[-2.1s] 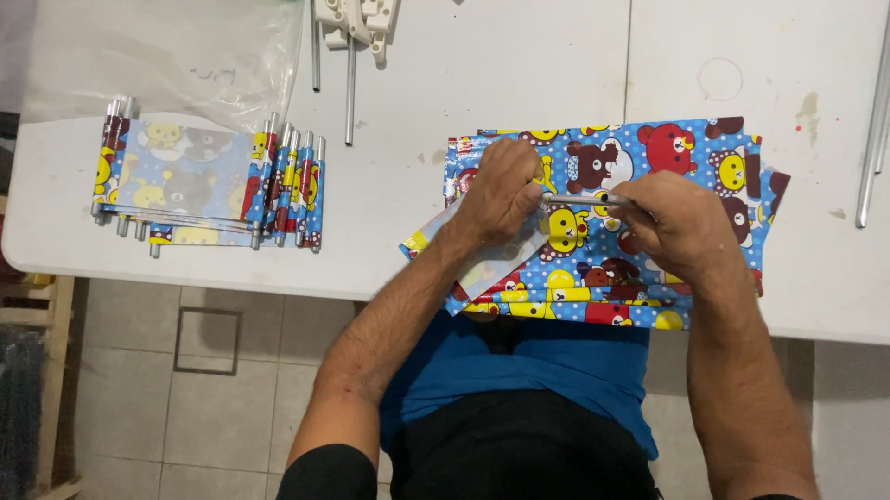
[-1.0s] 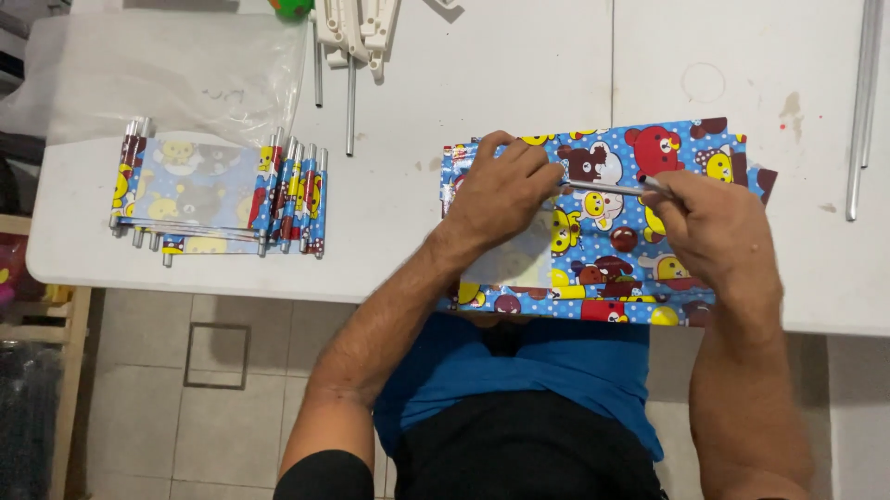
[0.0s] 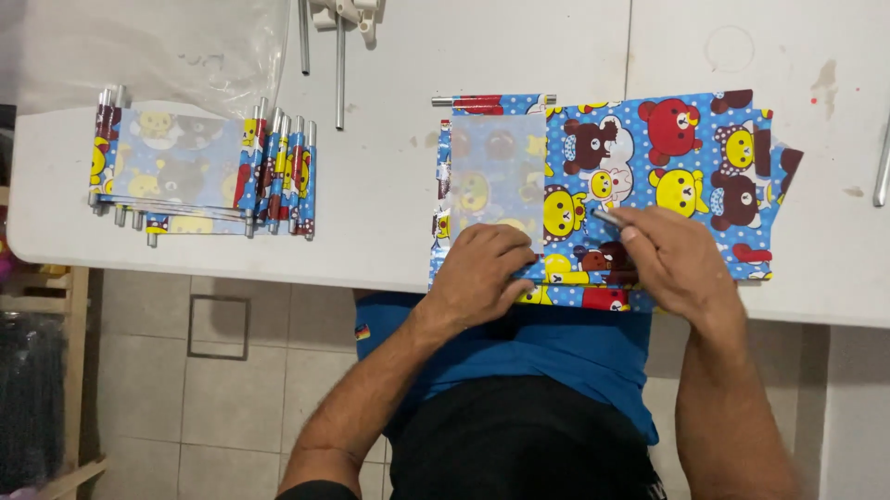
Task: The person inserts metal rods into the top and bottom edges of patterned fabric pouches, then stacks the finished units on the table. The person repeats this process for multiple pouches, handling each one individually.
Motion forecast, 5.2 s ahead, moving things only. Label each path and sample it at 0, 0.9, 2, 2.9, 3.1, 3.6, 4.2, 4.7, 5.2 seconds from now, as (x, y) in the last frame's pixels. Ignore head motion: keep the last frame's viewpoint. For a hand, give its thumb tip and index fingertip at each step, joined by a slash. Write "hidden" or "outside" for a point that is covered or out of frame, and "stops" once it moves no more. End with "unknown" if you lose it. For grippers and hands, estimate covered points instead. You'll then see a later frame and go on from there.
small bear-print fabric pouch: (496, 187) (496, 185) (499, 183) (424, 186) (350, 198) (172, 178) (159, 156) stops
short metal rod: (494, 101) (494, 101) (494, 101) (456, 119) (382, 133) (244, 139) hidden hidden hidden
short metal rod: (619, 222) (572, 282) (561, 256) (370, 244) (277, 267) (49, 207) hidden hidden hidden
long bear-print fabric pouch: (606, 192) (606, 192) (606, 192) (606, 192) (606, 192) (606, 192) (606, 192) (600, 201) (642, 165)
left hand: (537, 287)/(536, 254) (531, 274)/(529, 253) (541, 263)/(539, 251) (375, 269)/(388, 262) (289, 275)/(273, 270) (92, 245)/(75, 223) (303, 197)/(294, 187) (489, 183)/(479, 139) (485, 116)/(483, 116)
right hand: (626, 230)/(615, 211) (580, 290)/(567, 276) (611, 245)/(587, 213) (492, 130)/(491, 105) (428, 147)/(418, 135) (254, 181)/(244, 156) (459, 294)/(442, 282) (622, 259)/(632, 243) (669, 267)/(672, 246)

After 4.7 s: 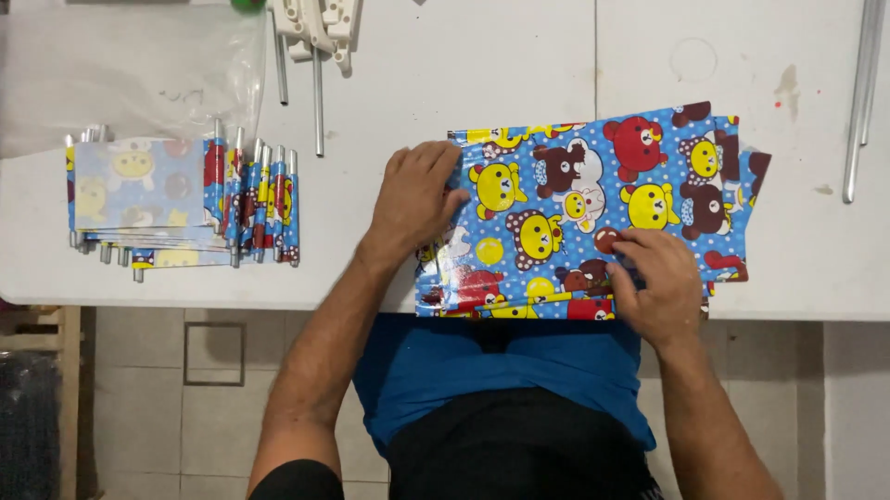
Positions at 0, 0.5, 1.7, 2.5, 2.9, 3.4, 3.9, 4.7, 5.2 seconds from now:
long bear-print fabric pouch: (581, 208) (616, 173) (528, 204) (525, 212) (530, 213) (510, 223) (507, 203) (486, 172) (495, 166)
long metal rod: (317, 83) (317, 83) (325, 7) (288, 6) (269, 128) (690, 225) (750, 87) (734, 315) (722, 325)
long metal rod: (280, 61) (280, 61) outside outside (247, 96) (693, 211) (819, 139) (787, 316) (774, 331)
left hand: (471, 196)/(459, 154) (459, 134)/(457, 134) (309, 90)/(276, 70) (286, 96)/(296, 114) (275, 237)/(298, 262) (554, 345)/(547, 349) (514, 286)/(527, 263) (580, 283)/(582, 260) (576, 265)/(571, 255)
right hand: (606, 264)/(615, 248) (651, 271)/(653, 250) (666, 213)/(685, 179) (665, 212)/(680, 187) (669, 210)/(686, 185) (642, 273)/(594, 218) (735, 243)/(743, 243) (799, 351)/(798, 340) (784, 359)/(789, 361)

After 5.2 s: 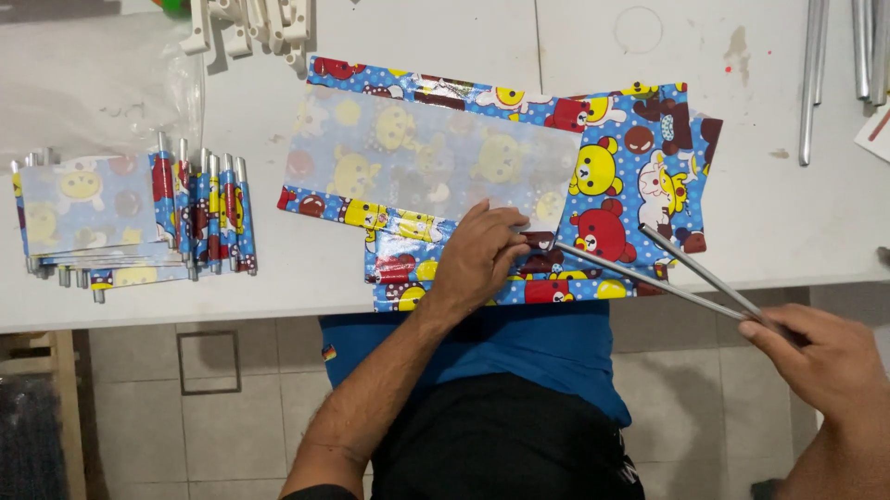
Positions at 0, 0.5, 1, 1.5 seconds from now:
long bear-print fabric pouch: (434, 156) (435, 162) (430, 173) (424, 164)
long metal rod: (688, 296) (673, 292) (614, 283) (616, 264)
long metal rod: (737, 299) (708, 289) (653, 284) (685, 264)
left hand: (528, 249)/(523, 239) (546, 281)/(539, 260) (575, 278)/(573, 264) (534, 255)/(529, 241)
right hand: (748, 326)/(754, 327) (729, 317)/(740, 311) (630, 305)/(639, 279) (690, 289)/(687, 267)

